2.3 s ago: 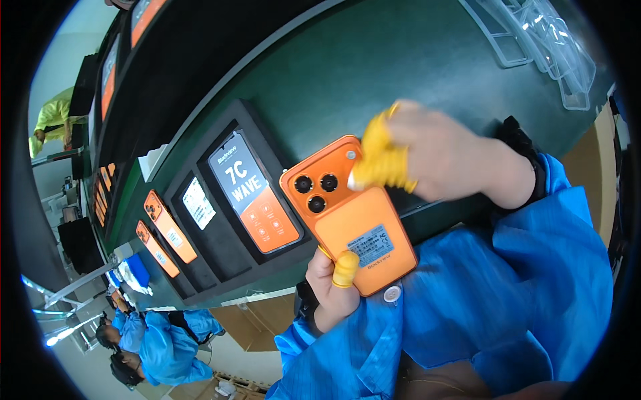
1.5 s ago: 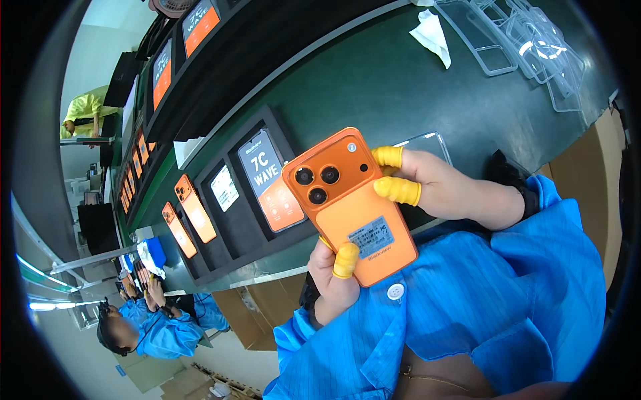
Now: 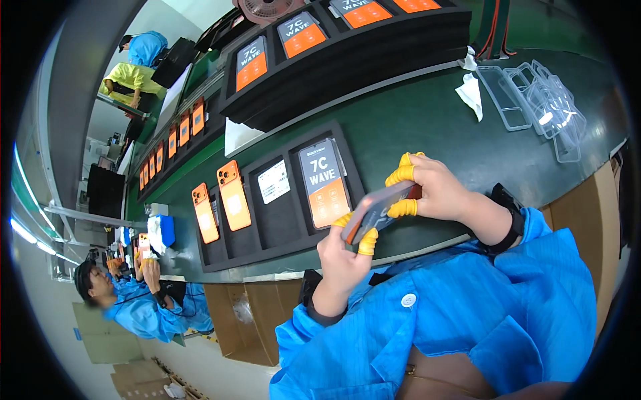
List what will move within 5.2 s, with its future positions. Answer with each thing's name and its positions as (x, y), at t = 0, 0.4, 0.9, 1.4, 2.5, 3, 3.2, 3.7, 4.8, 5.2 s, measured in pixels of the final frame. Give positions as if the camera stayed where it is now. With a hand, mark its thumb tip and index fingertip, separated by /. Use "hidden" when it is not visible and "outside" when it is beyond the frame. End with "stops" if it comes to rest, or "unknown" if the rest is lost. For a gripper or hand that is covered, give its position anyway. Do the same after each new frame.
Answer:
orange smartphone: (381, 210) (375, 212) (371, 208) (362, 190) (279, 198) stops
orange smartphone: (233, 195) (233, 195) (233, 195) (233, 195) (237, 192) (235, 192) (232, 202) (383, 206) (416, 219) (417, 206)
clear phone case: (381, 210) (375, 212) (371, 208) (363, 190) (279, 198) stops
clear phone case: (503, 98) (503, 98) (503, 98) (503, 98) (424, 193) (434, 204) (423, 204) (449, 188) (449, 188) (428, 191)
left hand: (375, 230)/(357, 214) (362, 227)/(350, 221) (391, 236)/(383, 221) (385, 232)/(381, 225) (227, 210)/(219, 208) (231, 198)/(225, 203) (221, 198)/(221, 197) (368, 227)/(374, 204) (393, 241)/(367, 185) (404, 238)/(377, 180)
right hand: (393, 219)/(393, 182) (390, 214)/(399, 193) (374, 217)/(377, 200) (371, 199)/(370, 185) (434, 171)/(417, 156) (451, 202)/(453, 182) (445, 201)/(450, 180) (407, 199)/(389, 195) (444, 220)/(438, 206) (430, 224)/(418, 162)

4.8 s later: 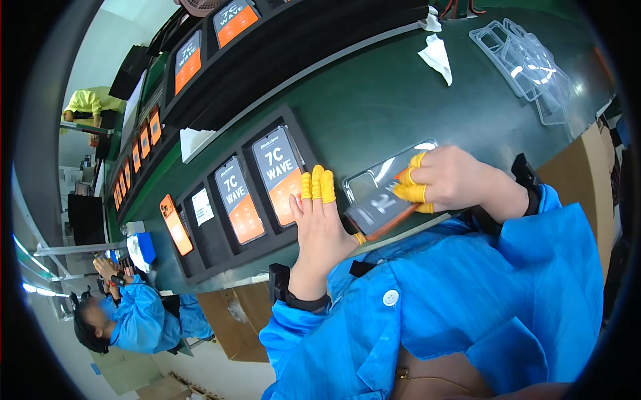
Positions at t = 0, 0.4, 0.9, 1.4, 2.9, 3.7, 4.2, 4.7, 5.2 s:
orange smartphone: (386, 203) (385, 189) (365, 181) (362, 190) (193, 235) (209, 224) stops
orange smartphone: (175, 225) (175, 225) (175, 225) (175, 225) hidden (177, 224) (176, 217) (174, 218) (311, 179)
clear phone case: (386, 175) (377, 178) (365, 181) (362, 190) (193, 235) (209, 224) stops
clear phone case: (503, 60) (503, 60) (503, 60) (503, 60) (503, 54) (406, 162) (430, 184) stops
left hand: (366, 227)/(326, 173) (376, 225)/(334, 168) (357, 214)/(336, 197) (341, 213)/(328, 215) (198, 269)/(197, 250) (178, 239)/(172, 243) (174, 224)/(170, 235) (164, 228)/(166, 228) (286, 220)/(285, 197)
right hand: (418, 201)/(409, 187) (404, 206)/(379, 139) (380, 214)/(372, 137) (374, 211)/(375, 165) (498, 68)/(504, 54) (449, 171)/(445, 166) (429, 156)/(425, 145) (430, 155)/(421, 134) (346, 197)/(334, 175)

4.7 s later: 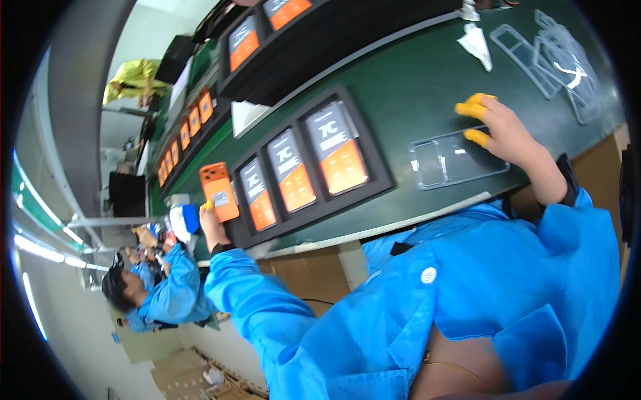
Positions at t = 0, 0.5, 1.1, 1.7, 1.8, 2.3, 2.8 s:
orange smartphone: (219, 192) (363, 139) (407, 142) (429, 126) (431, 129) (446, 152) (405, 159)
clear phone case: (460, 158) (460, 158) (460, 158) (460, 158) (460, 158) (431, 159) (402, 160)
left hand: (208, 203)/(209, 202) (335, 185)/(335, 165) (407, 191)/(391, 173) (424, 193)/(390, 148) (418, 194)/(381, 146) (434, 195)/(396, 141) (411, 187)/(385, 169)
right hand: (468, 135)/(459, 114) (392, 163)/(381, 145) (428, 154)/(415, 149) (443, 128)/(437, 115) (446, 150)/(444, 126) (458, 182)/(440, 114) (416, 191)/(407, 115)

